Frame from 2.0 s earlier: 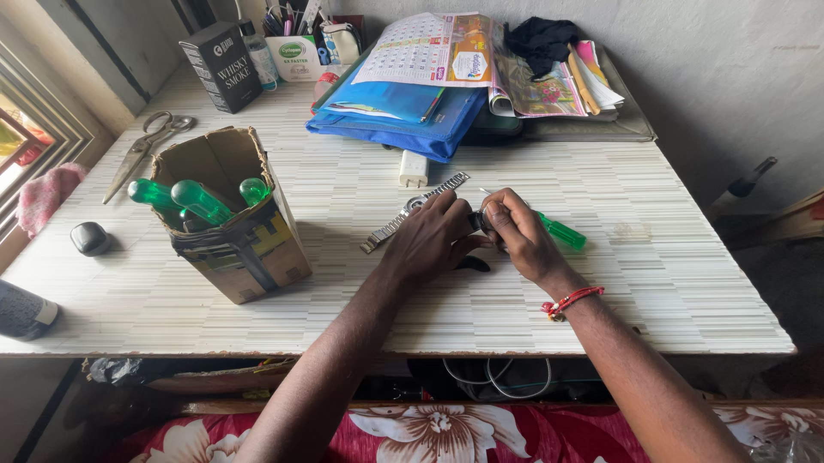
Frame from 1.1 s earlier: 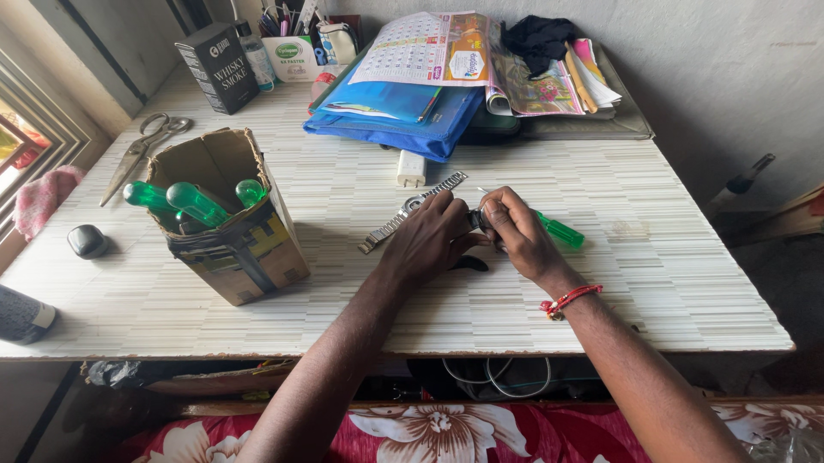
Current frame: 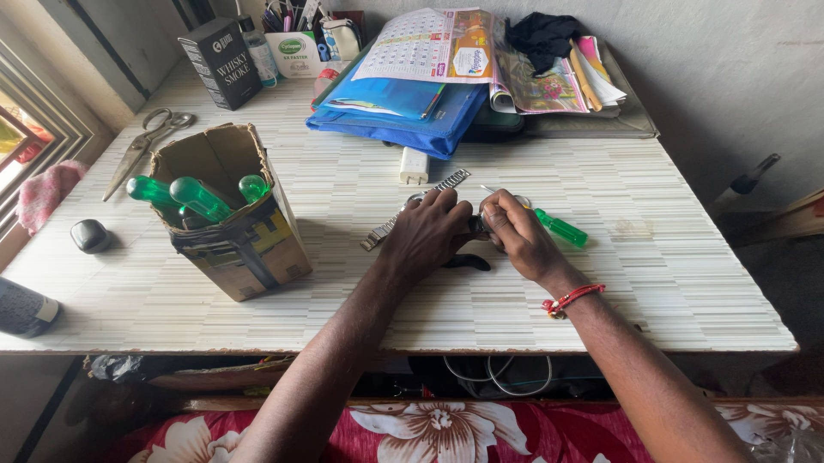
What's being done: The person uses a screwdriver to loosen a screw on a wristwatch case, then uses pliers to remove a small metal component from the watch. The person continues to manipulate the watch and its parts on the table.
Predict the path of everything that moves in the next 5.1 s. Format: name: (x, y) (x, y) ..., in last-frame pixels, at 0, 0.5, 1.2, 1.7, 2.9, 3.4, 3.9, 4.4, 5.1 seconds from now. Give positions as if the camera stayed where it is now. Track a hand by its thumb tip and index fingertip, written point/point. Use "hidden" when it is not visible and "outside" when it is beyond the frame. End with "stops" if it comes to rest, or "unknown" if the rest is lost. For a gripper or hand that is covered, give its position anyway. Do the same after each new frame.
wristwatch with dark strap: (480, 224) (481, 224) (481, 224) (488, 219) (473, 215) (476, 215) (478, 212) (493, 194) (485, 207)
small yellow screwdriver: hidden hidden hidden hidden (444, 197) (442, 204) (443, 203) (444, 210) (445, 219)
left hand: (477, 237)/(459, 215) (484, 240)/(458, 219) (485, 239)/(466, 220) (482, 232)/(448, 216) (467, 205)/(466, 208) (470, 207)/(466, 209) (471, 204)/(466, 207) (423, 168)/(436, 157) (460, 208)/(474, 189)
right hand: (488, 207)/(483, 219) (490, 206)/(483, 220) (493, 203)/(485, 219) (499, 199)/(491, 210) (477, 211)/(474, 222) (477, 209)/(473, 215) (480, 209)/(477, 214) (496, 193)/(489, 202) (490, 201)/(479, 198)

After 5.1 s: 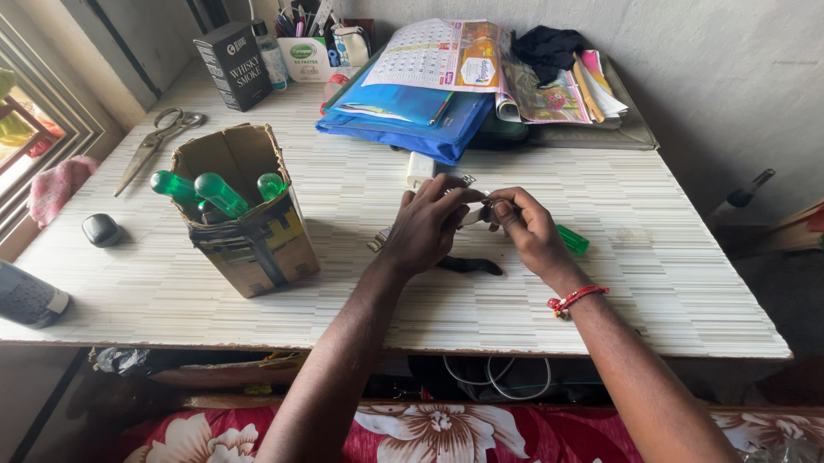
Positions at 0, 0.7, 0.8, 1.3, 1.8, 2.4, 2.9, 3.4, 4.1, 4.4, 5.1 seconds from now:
wristwatch with dark strap: (492, 211) (484, 216) (485, 217) (491, 208) (482, 215) (481, 220) (486, 213) (484, 214) (483, 223) (480, 226) (493, 214)
small yellow screwdriver: (453, 221) (448, 214) (448, 213) (409, 187) (451, 216) (441, 212) (442, 203) (444, 205) (447, 208) (451, 210) (436, 204)
left hand: (468, 210)/(482, 193) (474, 227)/(466, 207) (475, 225)/(468, 206) (434, 178)/(426, 174) (479, 226)/(469, 206) (470, 217)/(457, 206) (469, 228)/(449, 194) (464, 225)/(463, 215) (470, 217)/(456, 210) (475, 219)/(463, 202) (452, 213)/(464, 213)
right hand: (497, 205)/(485, 202) (490, 209)/(479, 212) (492, 208)/(478, 211) (501, 196)/(489, 196) (486, 211)/(480, 207) (485, 212)/(476, 214) (491, 207)/(483, 201) (487, 209)/(479, 205) (487, 216)/(480, 222) (478, 221)/(476, 229) (491, 208)/(489, 214)

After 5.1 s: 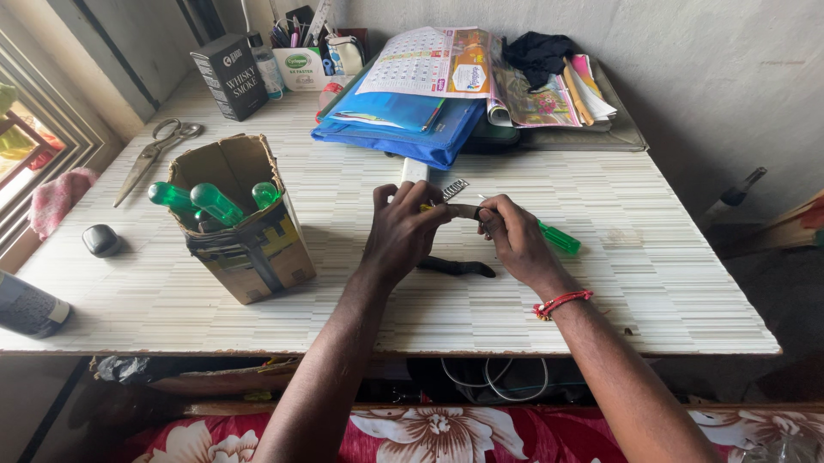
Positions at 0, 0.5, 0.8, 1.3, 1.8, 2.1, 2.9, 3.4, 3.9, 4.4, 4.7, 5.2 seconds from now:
small yellow screwdriver: (427, 207) hidden hidden hidden hidden hidden hidden hidden hidden hidden hidden (445, 218)
left hand: (444, 216)/(455, 215) (449, 225)/(464, 224) (453, 223)/(466, 222) (453, 224)/(464, 221) (456, 226)/(463, 225) (456, 230)/(462, 231) (462, 234)/(463, 229) (468, 236)/(465, 229) (467, 235)/(465, 233) (466, 235)/(464, 231) (467, 232)/(464, 230) (476, 227)/(470, 212)
right hand: (481, 211)/(480, 216) (478, 218)/(476, 217) (477, 220)/(476, 218) (477, 219)/(478, 217) (476, 222)/(476, 220) (478, 225)/(475, 218) (477, 220)/(478, 219) (478, 220)/(478, 221) (480, 220)/(478, 224) (479, 220)/(477, 224) (480, 219)/(479, 223) (489, 208)/(501, 181)

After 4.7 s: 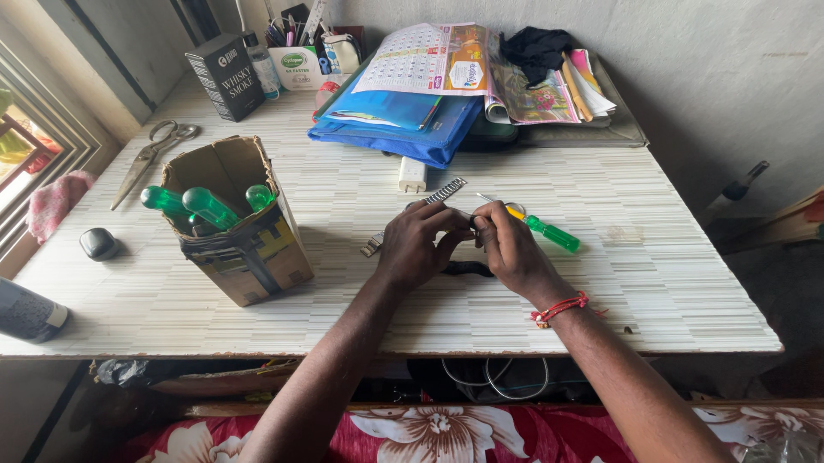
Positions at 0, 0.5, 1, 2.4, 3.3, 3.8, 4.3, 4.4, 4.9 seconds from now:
wristwatch with dark strap: (476, 229) (481, 223) (478, 212) (465, 220) (459, 210) (469, 212) (467, 219) (467, 220) (452, 227)
small yellow screwdriver: hidden (442, 219) (438, 213) (442, 210) (414, 197) (450, 213) (448, 226) (448, 227) (427, 204)
left hand: (464, 233)/(461, 231) (474, 228)/(468, 213) (465, 217)/(463, 211) (460, 213)/(455, 211) (437, 195)/(416, 179) (450, 220)/(449, 210) (456, 230)/(450, 219) (456, 231)/(450, 218) (434, 202)/(430, 191)
right hand: (477, 220)/(477, 224) (487, 208)/(498, 181) (481, 214)/(470, 201) (470, 220)/(477, 219) (467, 218)/(471, 205) (469, 218)/(472, 204) (469, 225)/(471, 211) (467, 226)/(471, 213) (458, 240)/(468, 227)

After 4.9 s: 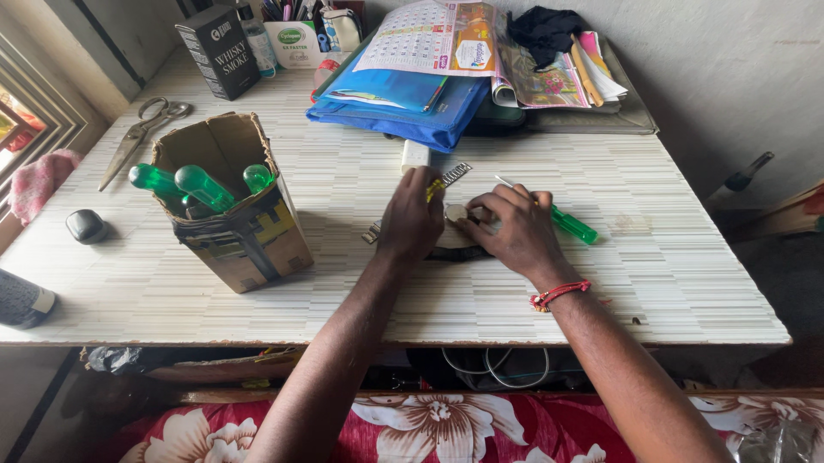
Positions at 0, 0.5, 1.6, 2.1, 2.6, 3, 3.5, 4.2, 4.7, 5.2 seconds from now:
wristwatch with dark strap: (458, 213) (475, 220) (481, 231) (488, 232) (489, 226) stops
small yellow screwdriver: (434, 189) (427, 176) (454, 223) (450, 229) stops
left hand: (441, 187)/(437, 175) (430, 176)/(429, 166) (449, 224)/(456, 219) (453, 239)/(461, 232) (455, 251)/(460, 236) (458, 251)/(461, 235) (459, 249)/(467, 229) stops
right hand: (465, 227)/(474, 214) (483, 245)/(461, 232) (481, 252)/(482, 228) (480, 249)/(485, 224) (482, 239)/(483, 220) (485, 229)/(483, 213) stops

